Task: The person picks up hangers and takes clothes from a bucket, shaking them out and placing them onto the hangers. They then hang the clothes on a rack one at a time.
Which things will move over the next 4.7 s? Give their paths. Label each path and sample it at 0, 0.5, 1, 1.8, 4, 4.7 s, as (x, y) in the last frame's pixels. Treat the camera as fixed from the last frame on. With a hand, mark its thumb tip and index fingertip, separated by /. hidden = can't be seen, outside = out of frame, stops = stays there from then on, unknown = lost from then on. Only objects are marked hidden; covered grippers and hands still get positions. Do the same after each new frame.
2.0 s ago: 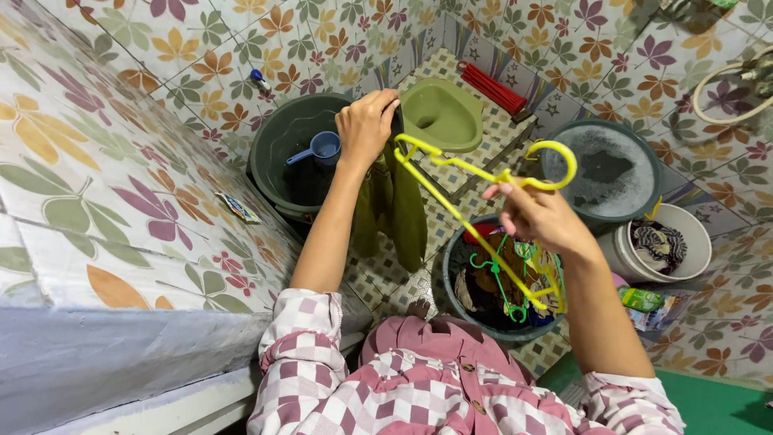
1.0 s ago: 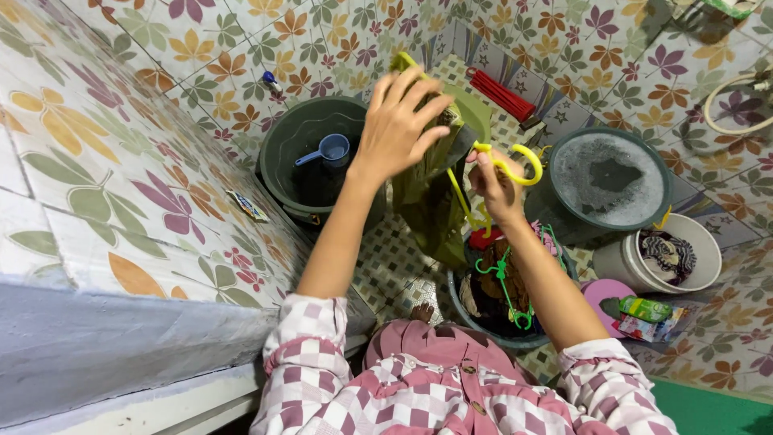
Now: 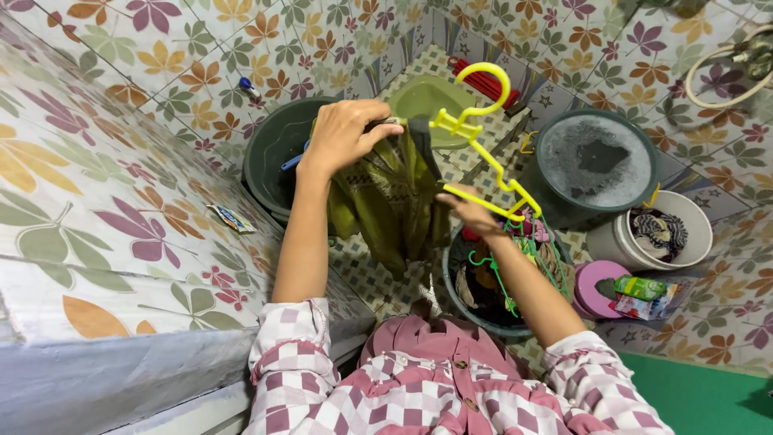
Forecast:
olive green blouse: (384, 187) (401, 187) (414, 171) (511, 160) outside outside
yellow plastic hanger: (457, 143) (433, 133) (447, 107) (560, 47) outside hidden
left hand: (402, 129)/(385, 119) (378, 123)/(363, 117) (394, 111)/(380, 111) (471, 58)/(473, 36) outside outside
right hand: (441, 201)/(443, 193) (495, 153)/(492, 142) (490, 149)/(489, 136) (625, 86)/(634, 91) outside outside

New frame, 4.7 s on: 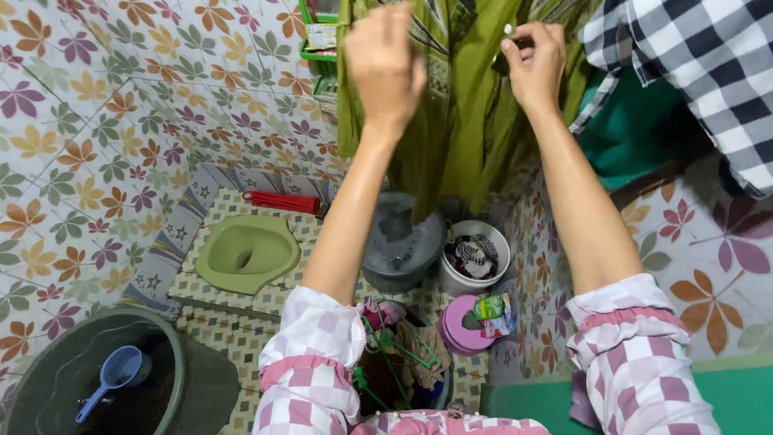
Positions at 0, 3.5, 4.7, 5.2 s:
olive green blouse: (457, 91) (427, 164) stops
bundle of checkered, light blue and maroon clothes: (700, 73) (652, 174) (527, 277) (521, 283)
left hand: (400, 48)/(397, 9) (680, 36)/(660, 41) (519, 229)/(500, 207) (506, 271)/(496, 257)
right hand: (507, 42)/(520, 32) (639, 149)/(658, 128) (536, 311)/(534, 291) (540, 281)/(540, 272)

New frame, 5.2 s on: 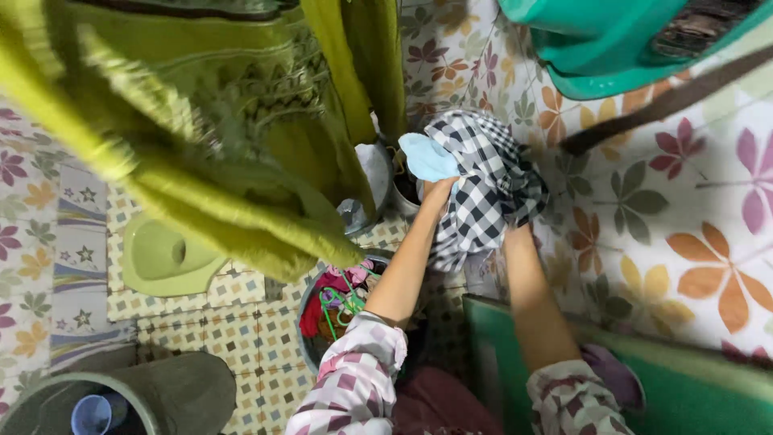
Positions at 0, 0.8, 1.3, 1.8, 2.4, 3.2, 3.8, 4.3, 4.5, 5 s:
olive green blouse: (217, 121) (217, 121) (217, 121) (217, 121) (260, 90) (246, 5) (231, 2) (249, 14) (259, 7) (262, 9)
bundle of checkered, light blue and maroon clothes: (477, 181) (418, 191) stops
left hand: (458, 172)/(443, 157) (439, 221)/(429, 221) (443, 222)/(439, 215) (485, 180)/(484, 147) (123, 77)/outside outside outside outside outside outside
right hand: (497, 170)/(496, 158) (465, 223)/(460, 212) (454, 224)/(451, 216) (468, 127)/(460, 113) outside outside outside outside outside outside

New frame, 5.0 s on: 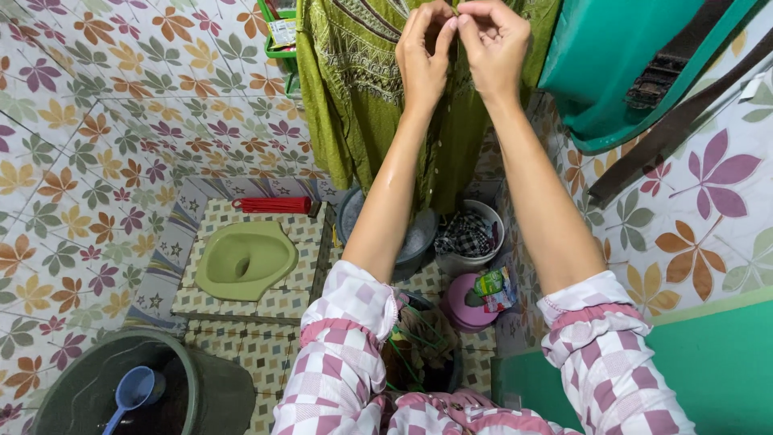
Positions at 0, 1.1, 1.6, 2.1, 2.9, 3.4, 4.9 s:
olive green blouse: (420, 85) (396, 239) stops
red shirt with navy collar: (342, 351) (342, 351) (342, 351) (342, 351) (342, 351) (342, 351) (347, 336)
left hand: (452, 21)/(446, 14) (436, 82)/(430, 47) (428, 254)/(422, 230) (400, 345)/(396, 331) (357, 420)/(358, 419) (347, 411)/(346, 408) (330, 398)/(329, 396)
right hand: (461, 16)/(463, 9) (455, 67)/(478, 25) (418, 243)/(416, 230) (414, 341)/(413, 328) (402, 405)/(402, 392) (379, 389)/(377, 381) (341, 356)/(332, 352)

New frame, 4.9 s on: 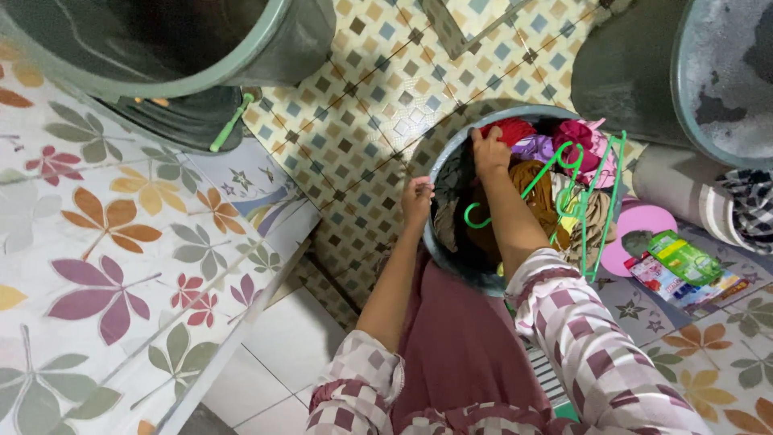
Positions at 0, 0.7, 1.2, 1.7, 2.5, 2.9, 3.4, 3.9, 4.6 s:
red shirt with navy collar: (512, 130) (443, 181) (421, 217) (416, 218) (465, 265) (503, 311) outside hidden hidden
green plastic hanger: (541, 187) (541, 187) (527, 215) (507, 229) (571, 251) (740, 313) hidden hidden hidden
left hand: (430, 184)/(430, 179) (428, 166)/(440, 171) (419, 203)/(408, 194) (410, 210)/(391, 200) (453, 312)/(439, 245) (437, 328)/(417, 251) outside/(371, 311) unknown
right hand: (481, 147)/(476, 129) (449, 234)/(447, 221) (496, 264)/(510, 245) (477, 268)/(477, 258) (548, 277)/(548, 276) (615, 371)/(686, 360) unknown

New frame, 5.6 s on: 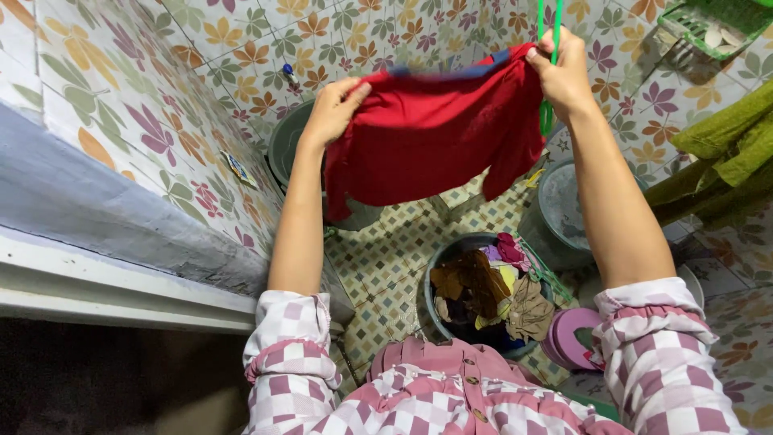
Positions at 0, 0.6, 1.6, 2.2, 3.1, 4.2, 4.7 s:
red shirt with navy collar: (432, 133) (455, 182) (370, 177) (368, 179) (371, 180) (367, 184) (406, 182)
green plastic hanger: (548, 42) (491, 44) (487, 82) (508, 61) (457, 84) (415, 134) (431, 113)
left hand: (368, 88)/(363, 93) (415, 120)/(427, 103) (380, 75)/(373, 63) (389, 99)/(378, 79) (376, 74)/(362, 57) (333, 69)/(316, 61) (329, 100)/(315, 93)
right hand: (529, 54)/(548, 54) (475, 55)/(497, 40) (488, 55)/(488, 57) (588, 42)/(561, 41) (495, 92)/(476, 103) (433, 128)/(422, 139) (421, 98)/(427, 115)

